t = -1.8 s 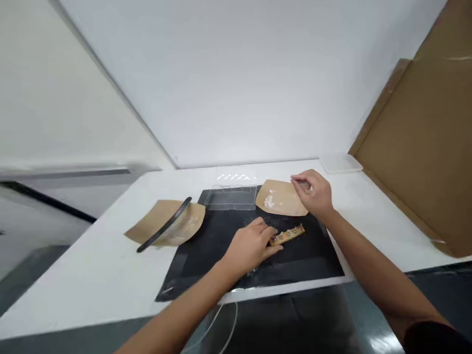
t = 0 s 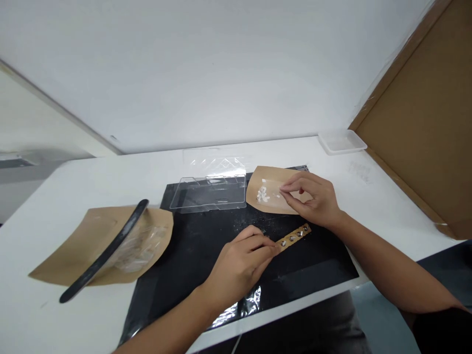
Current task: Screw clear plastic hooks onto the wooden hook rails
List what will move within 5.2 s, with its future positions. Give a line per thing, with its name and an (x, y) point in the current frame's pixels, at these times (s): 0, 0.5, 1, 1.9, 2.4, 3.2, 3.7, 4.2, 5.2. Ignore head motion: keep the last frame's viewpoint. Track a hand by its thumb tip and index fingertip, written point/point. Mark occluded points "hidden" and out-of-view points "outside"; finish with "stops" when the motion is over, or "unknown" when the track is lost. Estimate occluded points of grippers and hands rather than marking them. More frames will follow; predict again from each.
left hand: (276, 250)/(282, 254) (278, 252)/(279, 259) (281, 252)/(282, 252) (285, 244)/(287, 247) (284, 248)/(289, 244) (278, 245)/(278, 246) (278, 246)/(279, 246) (278, 244)/(277, 248) (277, 245)/(276, 250)
right hand: (284, 192)/(283, 193) (288, 187)/(289, 189) (293, 190)/(297, 192) (284, 222)/(290, 220) (290, 233)/(294, 232) (288, 249)/(290, 251) (285, 246)/(287, 251) (286, 249)/(289, 255) (285, 243)/(297, 252)

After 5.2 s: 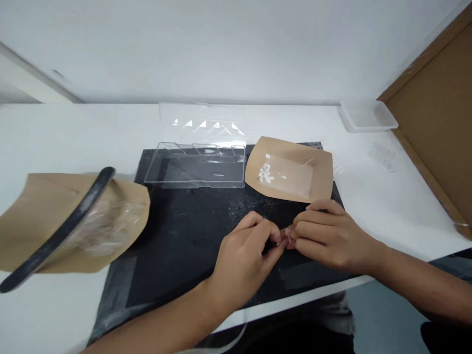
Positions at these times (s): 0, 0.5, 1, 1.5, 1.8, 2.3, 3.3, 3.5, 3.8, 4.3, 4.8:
tan rail strip with shiny studs: hidden hidden hidden hidden hidden (295, 231) (299, 232) (302, 236) (305, 249) (300, 246) (300, 246)
small shiny decorated piece: (287, 240) (287, 237) (287, 237) (285, 237) (287, 237) (289, 237) (292, 234) (292, 233) (293, 232) (299, 232) (300, 237)
left hand: (280, 236)/(279, 243) (278, 236)/(276, 244) (280, 236)/(277, 245) (278, 236)/(276, 245) (281, 237)/(277, 243) (287, 239)/(290, 234) (292, 241)/(294, 242) (297, 247)/(299, 248) (291, 238)/(287, 239) (292, 236)/(295, 236) (290, 242)/(296, 244)
right hand: (292, 236)/(303, 248) (290, 246)/(296, 242) (291, 248)/(290, 238) (291, 248)/(292, 241) (293, 233)/(294, 232) (302, 210)/(290, 206) (353, 160)/(379, 113) (341, 176)/(340, 139) (295, 259)/(289, 229) (297, 236)/(292, 220) (299, 243)/(297, 234)

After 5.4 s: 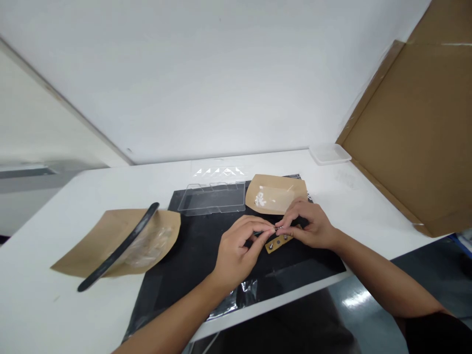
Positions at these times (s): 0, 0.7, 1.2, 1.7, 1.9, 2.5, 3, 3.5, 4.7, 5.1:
small shiny decorated piece: (277, 228) (283, 216) (283, 216) (284, 213) (285, 213) (286, 211) (286, 211) (287, 208) (311, 175) (311, 175)
left hand: (271, 231)/(274, 233) (264, 232)/(270, 231) (256, 224)/(255, 232) (246, 213)/(251, 230) (243, 210)/(256, 218) (269, 231)/(266, 231) (268, 228)/(273, 228) (272, 233)/(274, 233) (270, 230)/(264, 236) (264, 223)/(270, 217)
right hand: (277, 233)/(282, 230) (283, 223)/(293, 221) (285, 223)/(295, 218) (286, 221)/(297, 214) (286, 218)/(297, 215) (287, 217)/(298, 213) (287, 216)/(297, 212) (288, 213)/(297, 210) (314, 178)/(310, 175) (312, 179)/(311, 173)

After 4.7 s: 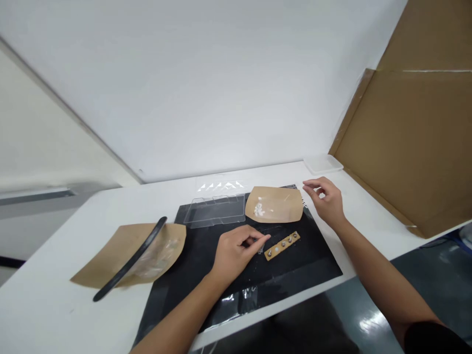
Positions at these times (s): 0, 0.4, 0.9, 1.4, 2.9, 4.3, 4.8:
small shiny decorated piece: (304, 184) (304, 183) (301, 187) (293, 198) (270, 251) (274, 246) (274, 246)
left hand: (268, 236)/(263, 242) (262, 229)/(268, 224) (274, 198)/(270, 200) (267, 198)/(272, 194) (276, 254)/(269, 246) (272, 258)/(269, 242) (272, 257)/(269, 244)
right hand: (306, 186)/(303, 183) (305, 187)/(304, 182) (302, 190)/(301, 186) (295, 200)/(292, 197) (273, 247)/(271, 247) (281, 242)/(281, 242) (284, 241)/(284, 242)

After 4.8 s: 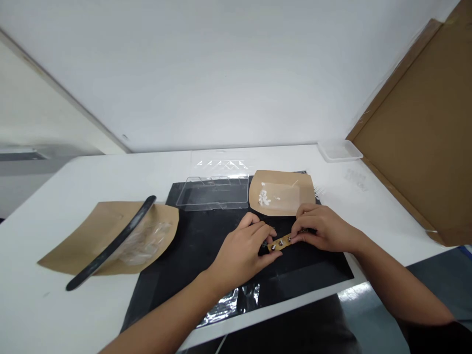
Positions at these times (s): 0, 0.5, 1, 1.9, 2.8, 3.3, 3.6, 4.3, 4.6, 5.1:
left hand: (276, 252)/(274, 238) (276, 250)/(274, 237) (283, 260)/(276, 237) (286, 253)/(275, 236) (283, 251)/(275, 237) (283, 250)/(275, 236) (285, 252)/(277, 238) (276, 237)/(274, 236) (255, 220)/(266, 218) (281, 248)/(283, 230)
right hand: (293, 238)/(293, 239) (304, 204)/(300, 209) (304, 213)/(308, 215) (310, 190)/(297, 185) (318, 222)/(318, 219) (313, 239)/(313, 238) (318, 210)/(319, 211) (312, 208)/(317, 207) (307, 241)/(303, 234) (307, 230)/(304, 232)

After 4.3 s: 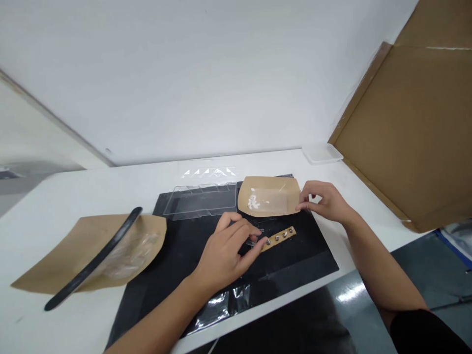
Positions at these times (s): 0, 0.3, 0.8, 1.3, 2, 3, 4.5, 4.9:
small shiny piece with clear stem: hidden hidden hidden (298, 214) (277, 216) (273, 239) (273, 231) (270, 230)
left hand: (262, 237)/(260, 237) (241, 222)/(252, 220) (268, 247)/(268, 230) (270, 251)/(264, 229) (266, 244)/(269, 226) (267, 242)/(275, 239) (264, 237)/(271, 234) (264, 235)/(268, 233)
right hand: (295, 207)/(300, 206) (292, 239)/(289, 233) (291, 229)/(290, 231) (300, 213)/(303, 213) (281, 216)/(280, 214) (275, 242)/(275, 243) (280, 223)/(283, 229) (279, 220)/(284, 227)

